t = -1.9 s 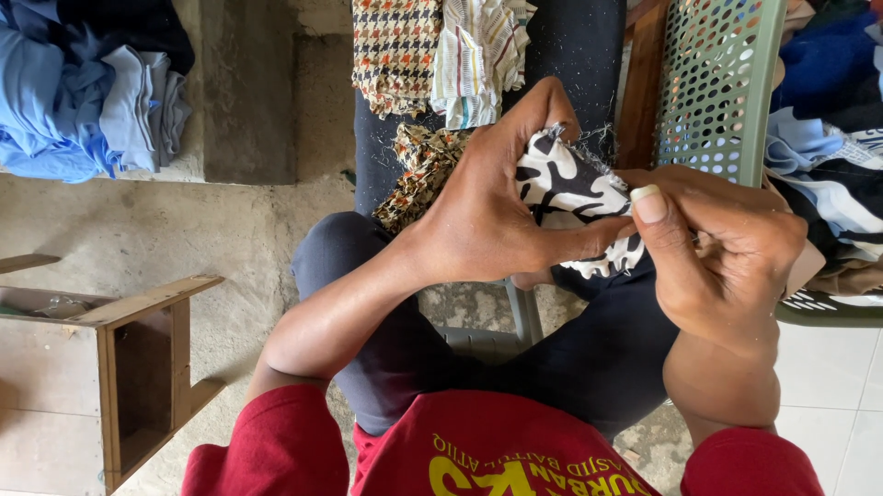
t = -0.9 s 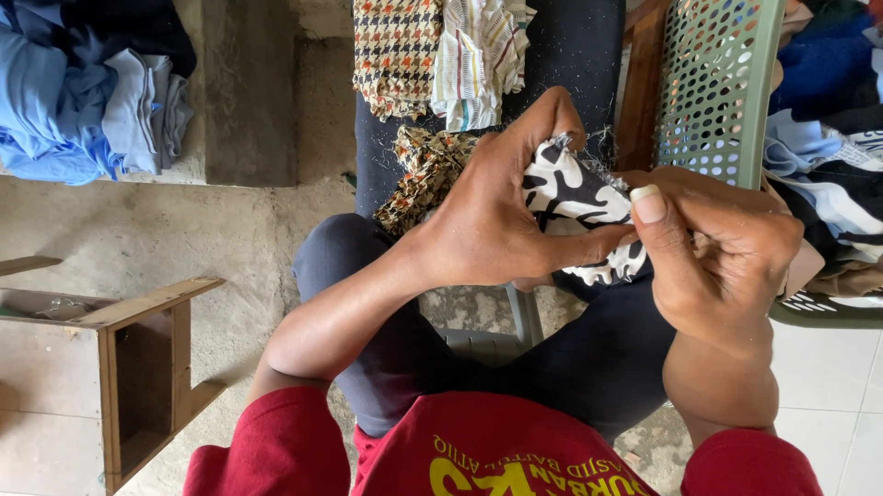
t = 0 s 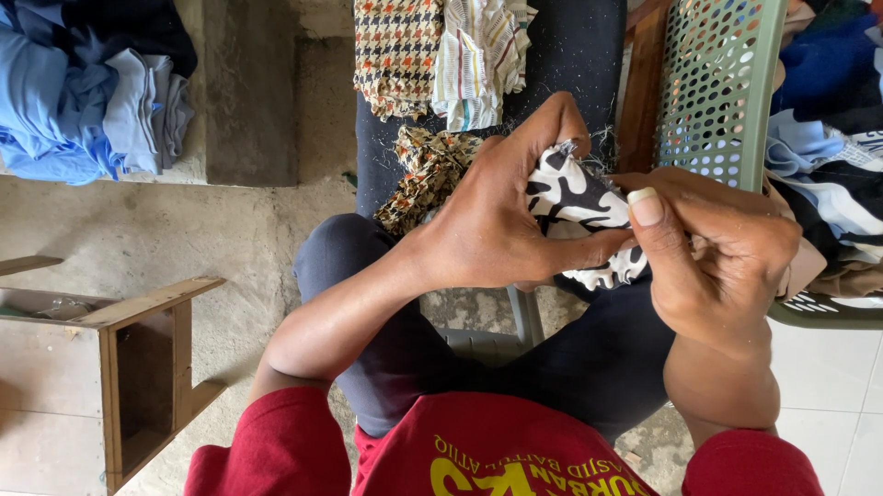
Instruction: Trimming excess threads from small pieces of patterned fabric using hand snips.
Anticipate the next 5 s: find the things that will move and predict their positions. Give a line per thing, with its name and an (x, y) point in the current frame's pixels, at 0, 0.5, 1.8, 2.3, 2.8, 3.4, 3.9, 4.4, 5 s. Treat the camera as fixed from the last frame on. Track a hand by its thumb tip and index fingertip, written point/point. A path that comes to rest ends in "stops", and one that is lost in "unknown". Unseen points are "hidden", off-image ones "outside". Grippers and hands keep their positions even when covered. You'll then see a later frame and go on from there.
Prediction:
black-and-white patterned fabric piece: (585, 209) (585, 210) (571, 197) (567, 196) (568, 191) stops
black metal thread snips: (646, 218) (658, 199) (687, 225) (705, 224) (707, 220) (704, 222) (660, 208) (649, 203) (652, 198)
left hand: (628, 236)/(564, 173) (635, 243)/(567, 176) (609, 216)/(607, 181) (610, 214)/(597, 173) (602, 202)/(538, 156) (602, 203)/(573, 115) (601, 200)/(561, 112) stops
right hand: (640, 191)/(663, 254) (667, 187)/(679, 257) (620, 210)/(643, 211) (639, 204)/(655, 209) (642, 198)/(661, 206) (641, 199)/(655, 201) (667, 212)/(659, 163) (644, 209)/(639, 174) (656, 203)/(654, 176)

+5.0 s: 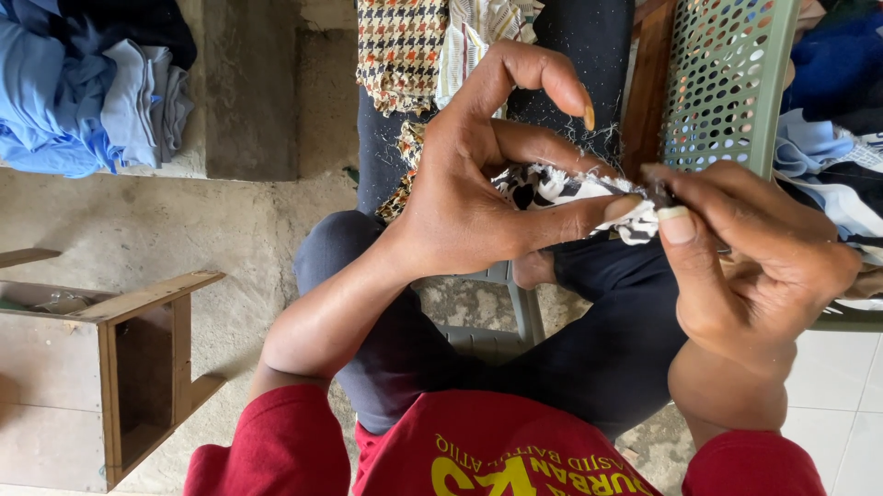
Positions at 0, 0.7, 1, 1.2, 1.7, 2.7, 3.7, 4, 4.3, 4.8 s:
black metal thread snips: (665, 201) (659, 208) (664, 212) (666, 216) (671, 222) (676, 219) (683, 218) stops
left hand: (619, 203)/(578, 113) (621, 217)/(585, 119) (619, 218)/(589, 120) (618, 219)/(595, 132) (615, 219)/(598, 136) (593, 208)/(602, 149) (590, 193)/(602, 152) (599, 195)/(606, 152) (600, 199)/(605, 152) (596, 194)/(607, 136)
right hand: (669, 207)/(667, 178) (655, 210)/(655, 189) (652, 224)/(658, 188) (645, 212)/(641, 182) (643, 220)/(649, 176) (640, 203)/(646, 183) (641, 204)/(647, 178) stops

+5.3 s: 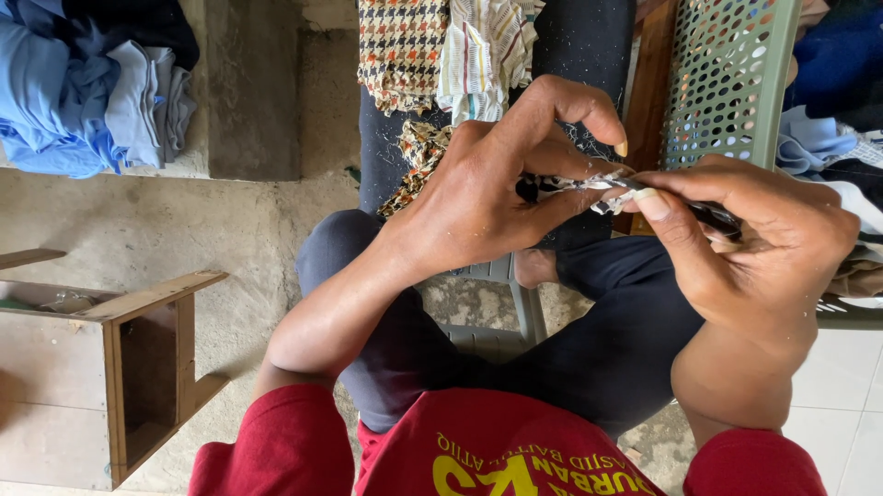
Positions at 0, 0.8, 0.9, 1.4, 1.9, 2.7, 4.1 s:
black-and-white patterned fabric piece: (585, 186) (581, 192) (582, 192) (581, 178) (596, 184) (580, 176) (561, 178)
black metal thread snips: (686, 205) (680, 211) (681, 211) (706, 178) (768, 178) (706, 199) (741, 198)
left hand: (597, 189)/(607, 131) (588, 197)/(625, 141) (586, 195)/(626, 143) (596, 184)/(616, 116) (583, 217)/(579, 161) (614, 200)/(619, 191) (605, 176)/(575, 198)
right hand: (640, 189)/(641, 172) (630, 200)/(631, 184) (631, 197)/(629, 184) (600, 216)/(628, 174) (665, 182)/(692, 172) (634, 231)/(628, 159) (623, 182)/(637, 177)

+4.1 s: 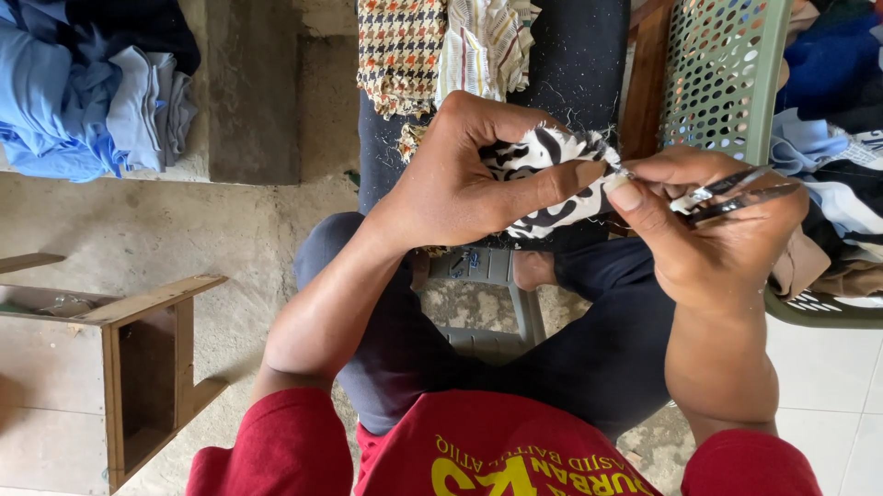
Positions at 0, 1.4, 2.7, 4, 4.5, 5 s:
black metal thread snips: (731, 196) (646, 205) (645, 195) (644, 191) stops
left hand: (596, 173)/(568, 195) (595, 187)/(600, 171) (598, 168)/(607, 180) (604, 178)/(607, 194) (605, 180)/(562, 211) (608, 184)/(564, 215)
right hand: (616, 180)/(630, 176) (658, 197)/(639, 236) (647, 188)/(626, 154) (647, 181)/(620, 177) (641, 181)/(622, 158) (649, 182)/(626, 166)

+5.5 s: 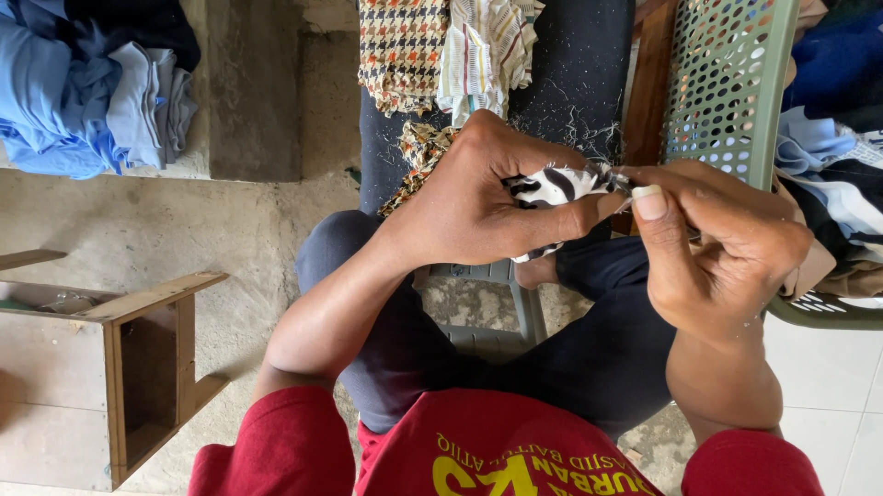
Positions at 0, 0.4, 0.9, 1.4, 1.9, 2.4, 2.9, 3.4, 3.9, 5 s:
black-and-white patterned fabric piece: (557, 196) (563, 197) (575, 173) (575, 188) (578, 189) (567, 215) (567, 211) (569, 185) (573, 181) (558, 171)
black metal thread snips: (640, 193) (700, 191) (744, 189) (710, 207) (731, 220) (724, 207) (710, 192) (749, 164) (778, 163) (706, 202)
left hand: (616, 205)/(583, 224) (613, 206)/(602, 216) (590, 165)/(597, 178) (601, 157)/(615, 153) (604, 168)/(621, 150) (620, 239)/(643, 211) (601, 219)/(620, 204) (609, 202)/(526, 204) (615, 201)/(556, 211) (584, 138)/(586, 128)
right hand: (643, 192)/(629, 182) (595, 232)/(622, 138) (617, 185)/(646, 173) (614, 201)/(637, 193) (634, 190)/(644, 176) (619, 194)/(627, 184) (592, 190)/(603, 180) (606, 157)/(637, 153) (635, 140)/(680, 145) (609, 185)/(624, 184)

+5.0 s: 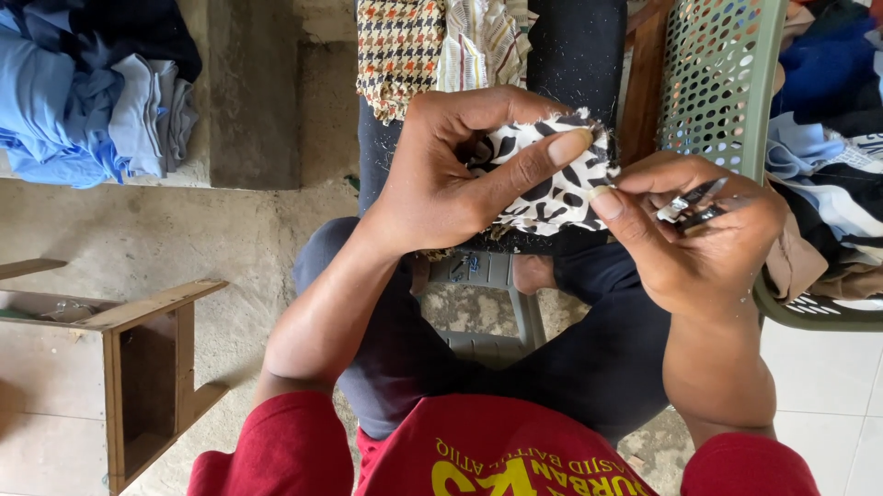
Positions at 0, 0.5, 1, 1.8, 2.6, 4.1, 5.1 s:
black-and-white patterned fabric piece: (549, 176) (580, 176) (562, 183) (556, 186) (543, 183) (545, 177) (552, 187)
black metal thread snips: (694, 205) (720, 208) (695, 209) (692, 205) (738, 172) (631, 199) (674, 202)
left hand: (573, 145)/(574, 135) (574, 143)/(586, 127) (586, 163)/(601, 138) (588, 155)/(596, 148) (586, 209)/(610, 126) (591, 192)/(616, 114) (593, 213)/(622, 129)
right hand: (600, 190)/(615, 189) (622, 177)/(636, 179) (600, 177)/(612, 172) (583, 184)/(605, 185) (632, 166)/(627, 174) (616, 186)/(602, 160) (606, 178)/(617, 189)

